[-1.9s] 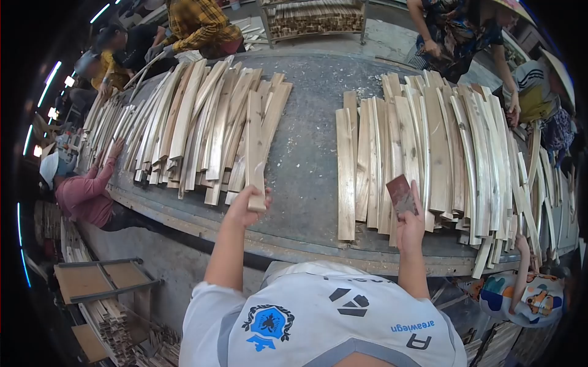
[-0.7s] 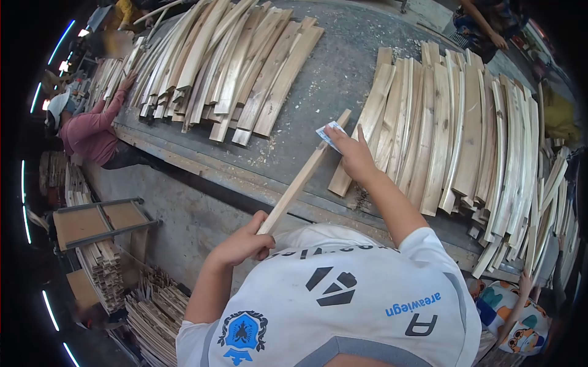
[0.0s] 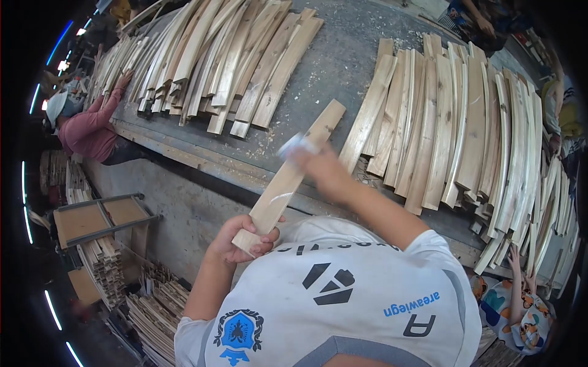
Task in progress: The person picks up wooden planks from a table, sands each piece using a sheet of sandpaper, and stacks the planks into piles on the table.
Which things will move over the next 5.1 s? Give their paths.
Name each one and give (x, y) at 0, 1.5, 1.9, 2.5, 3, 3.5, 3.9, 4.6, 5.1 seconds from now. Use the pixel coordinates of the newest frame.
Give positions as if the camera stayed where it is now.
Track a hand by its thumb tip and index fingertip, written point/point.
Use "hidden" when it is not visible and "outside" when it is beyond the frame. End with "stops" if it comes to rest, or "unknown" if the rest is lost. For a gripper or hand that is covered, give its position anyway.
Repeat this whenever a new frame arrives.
sheet of sandpaper: (297, 148) (268, 167) (280, 142) (383, 125) (435, 197) (338, 146) (280, 137) (245, 165) (240, 148)
light wooden plank: (289, 177) (270, 180) (264, 181) (292, 127) hidden hidden hidden hidden hidden
light wooden plank: hidden hidden hidden hidden (265, 55) (278, 117) (278, 150) (267, 142) (260, 133)
left hand: (251, 225)/(284, 218) (234, 224)/(251, 228) (232, 223)/(256, 220) (263, 212)/(263, 178) (267, 117)/(259, 94) (247, 179)/(254, 154) (243, 199)/(247, 190) (230, 191)/(238, 185) (208, 180)/(235, 186)
right hand: (308, 163)/(291, 149) (281, 178)/(264, 170) (304, 148)/(280, 138) (384, 146)/(385, 106) (423, 215)/(450, 191) (338, 162)/(336, 126) (281, 161)/(265, 150) (249, 178)/(241, 168) (243, 160)/(236, 148)

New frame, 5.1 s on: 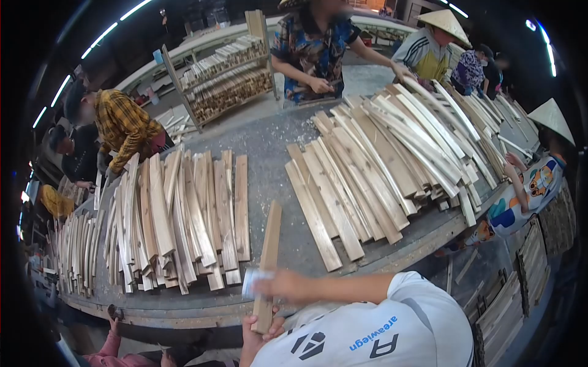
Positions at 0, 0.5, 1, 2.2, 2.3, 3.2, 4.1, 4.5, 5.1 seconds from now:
sheet of sandpaper: (258, 283) (365, 201) (411, 217) (277, 267) (290, 233) (350, 228) (359, 222) (281, 264) (351, 227)
light wooden plank: (268, 263) (299, 206) hidden hidden hidden hidden hidden hidden hidden
light wooden plank: (198, 213) (198, 213) (198, 213) (271, 301) (270, 304) (309, 228) hidden hidden hidden
pale wooden plank: (159, 204) (159, 204) (159, 204) (159, 204) (159, 204) (159, 204) (263, 265) (275, 300) (300, 228)
left hand: (251, 317)/(274, 311) (318, 271)/(297, 249) (211, 250)/(197, 237) (275, 353)/(257, 344) (269, 352)/(262, 343) (328, 287)/(320, 259) (265, 310)/(260, 292) (269, 339)/(267, 330) (304, 283)/(293, 262)
right hand: (267, 290)/(254, 285) (368, 221)/(367, 190) (409, 231)/(421, 203) (296, 264)/(279, 264) (308, 236)/(289, 228) (354, 238)/(343, 212) (361, 237)/(353, 208) (297, 267)/(280, 263) (360, 241)/(348, 211)

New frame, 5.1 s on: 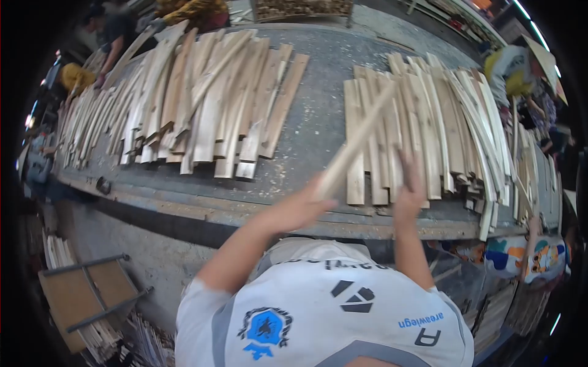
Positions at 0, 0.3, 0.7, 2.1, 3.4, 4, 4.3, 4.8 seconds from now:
sheet of sandpaper: (405, 169) (448, 189) (438, 197) (291, 201) (292, 161) (438, 198) (442, 204) (293, 171)
whitish wooden plank: (210, 110) (210, 110) (226, 111) (298, 194) (269, 204) (404, 130) stops
knotty tan wooden plank: hidden hidden hidden (286, 111) (286, 111) (286, 111) (288, 101) (297, 182)
left hand: (335, 204)/(329, 176) (326, 139)/(315, 125) (223, 163)/(226, 153) (264, 216)/(284, 225) (235, 270)/(253, 259) (389, 197)/(383, 169) (280, 168)/(269, 138) (277, 241)/(274, 230)
right hand: (406, 188)/(411, 151) (440, 207)/(461, 180) (430, 212)/(448, 188) (306, 210)/(289, 195) (308, 175)/(290, 165) (431, 207)/(454, 182) (432, 221)/(455, 195) (303, 181)/(287, 167)

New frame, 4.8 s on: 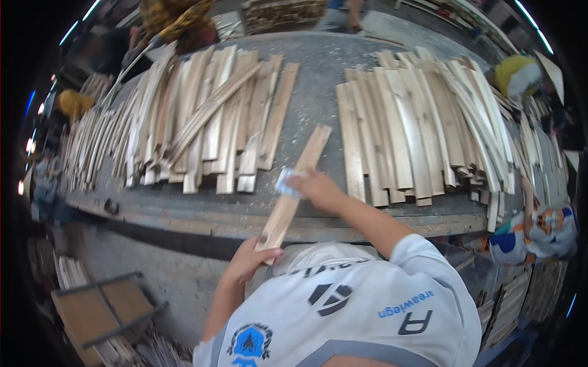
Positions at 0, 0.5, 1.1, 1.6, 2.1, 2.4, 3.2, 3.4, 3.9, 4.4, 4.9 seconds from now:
sheet of sandpaper: (290, 182) (281, 226) (283, 180) (355, 121) (282, 188) (273, 215) (287, 179) (268, 206) (261, 191) (458, 169) (445, 189)
knotty tan wooden plank: (294, 193) (296, 195) (297, 189) (307, 146) (259, 240) (258, 245) (253, 248) (251, 247) (239, 245) hidden hidden
tan wooden plank: (211, 110) (211, 110) (211, 110) (211, 110) (211, 110) (211, 110) (211, 110) (211, 110) (211, 110) (211, 110) (232, 116)
left hand: (279, 251)/(276, 240) (276, 253)/(274, 247) (223, 214)/(267, 218) (283, 226)/(282, 211) (257, 289)/(252, 263) (261, 287)/(257, 267) (250, 293)/(236, 279) (247, 292)/(236, 280) (232, 283)/(241, 277) (360, 214)/(365, 174) (212, 158)/(198, 152)
right hand: (301, 191)/(284, 178) (294, 221)/(279, 213) (295, 197)/(281, 172) (366, 125)/(370, 112) (289, 199)/(276, 191) (289, 216)/(274, 206) (296, 190)/(283, 177) (280, 207)/(267, 201) (276, 202)/(258, 189) (460, 177)/(478, 162) (439, 202)/(457, 179)

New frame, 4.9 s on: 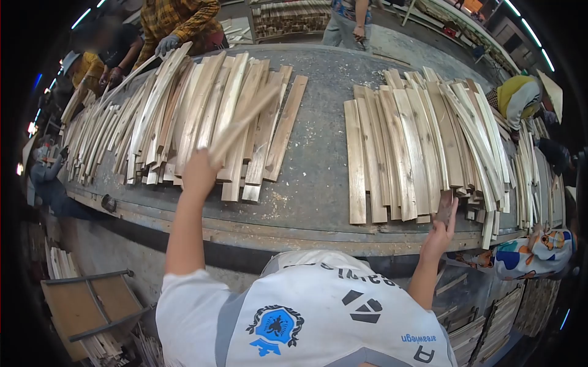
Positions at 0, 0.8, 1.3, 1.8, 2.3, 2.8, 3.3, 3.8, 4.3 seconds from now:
sheet of sandpaper: (445, 208) (316, 188) (299, 201) (436, 184) (482, 211) (460, 158) (476, 179) (481, 196) (405, 186)
tan wooden plank: (241, 124) (285, 210) (292, 226) (396, 167) hidden hidden hidden hidden hidden
light wooden plank: (227, 99) (227, 99) (227, 99) (227, 99) (227, 99) (238, 103) (371, 149) (440, 160) (409, 172)
left hand: (220, 165)/(205, 157) (256, 234)/(283, 236) (286, 270)/(285, 270) (411, 215)/(398, 178) (240, 166)/(217, 163) (244, 161)/(226, 151) (354, 205)/(362, 190) (431, 196)/(428, 196) (405, 237)/(391, 207)
right hand: (438, 221)/(456, 199) (333, 210)/(320, 184) (310, 206)/(292, 202) (438, 196)/(443, 171) (476, 228)/(488, 207) (459, 182)/(467, 151) (473, 199)/(480, 171) (477, 215)/(489, 188) (412, 203)/(399, 188)

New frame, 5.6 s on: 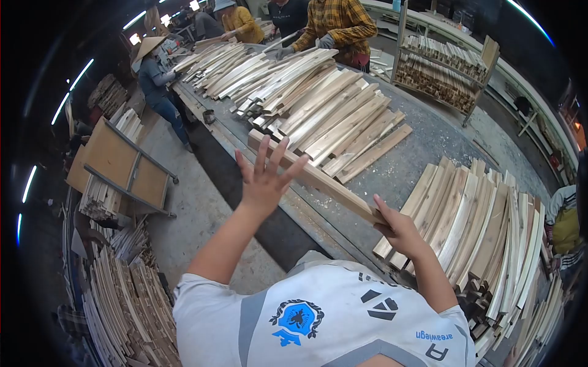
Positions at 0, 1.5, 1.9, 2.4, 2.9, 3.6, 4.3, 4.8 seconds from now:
sheet of sandpaper: (383, 228) (377, 209) (368, 207) (362, 216) (477, 246) (425, 225) (348, 199) (381, 188)
light wooden plank: (317, 179) (310, 240) (320, 227) (351, 216) hidden hidden hidden hidden
light wooden plank: hidden hidden hidden hidden hidden (350, 151) (364, 199) (356, 194)
whitish wooden plank: hidden hidden hidden hidden (329, 113) (346, 132) (339, 137) (339, 137)
left hand: (290, 176)/(294, 154) (293, 267)/(286, 251) (299, 262)/(288, 250) (301, 257)/(292, 250) (411, 267)/(415, 257) (323, 176)/(331, 170) (311, 215)/(323, 200) (308, 210)/(315, 214)
right hand: (377, 229)/(374, 195) (376, 214)/(373, 203) (368, 210)/(366, 202) (363, 228)/(358, 213) (477, 250)/(493, 245) (413, 237)/(437, 216) (347, 210)/(340, 193) (381, 196)/(380, 180)

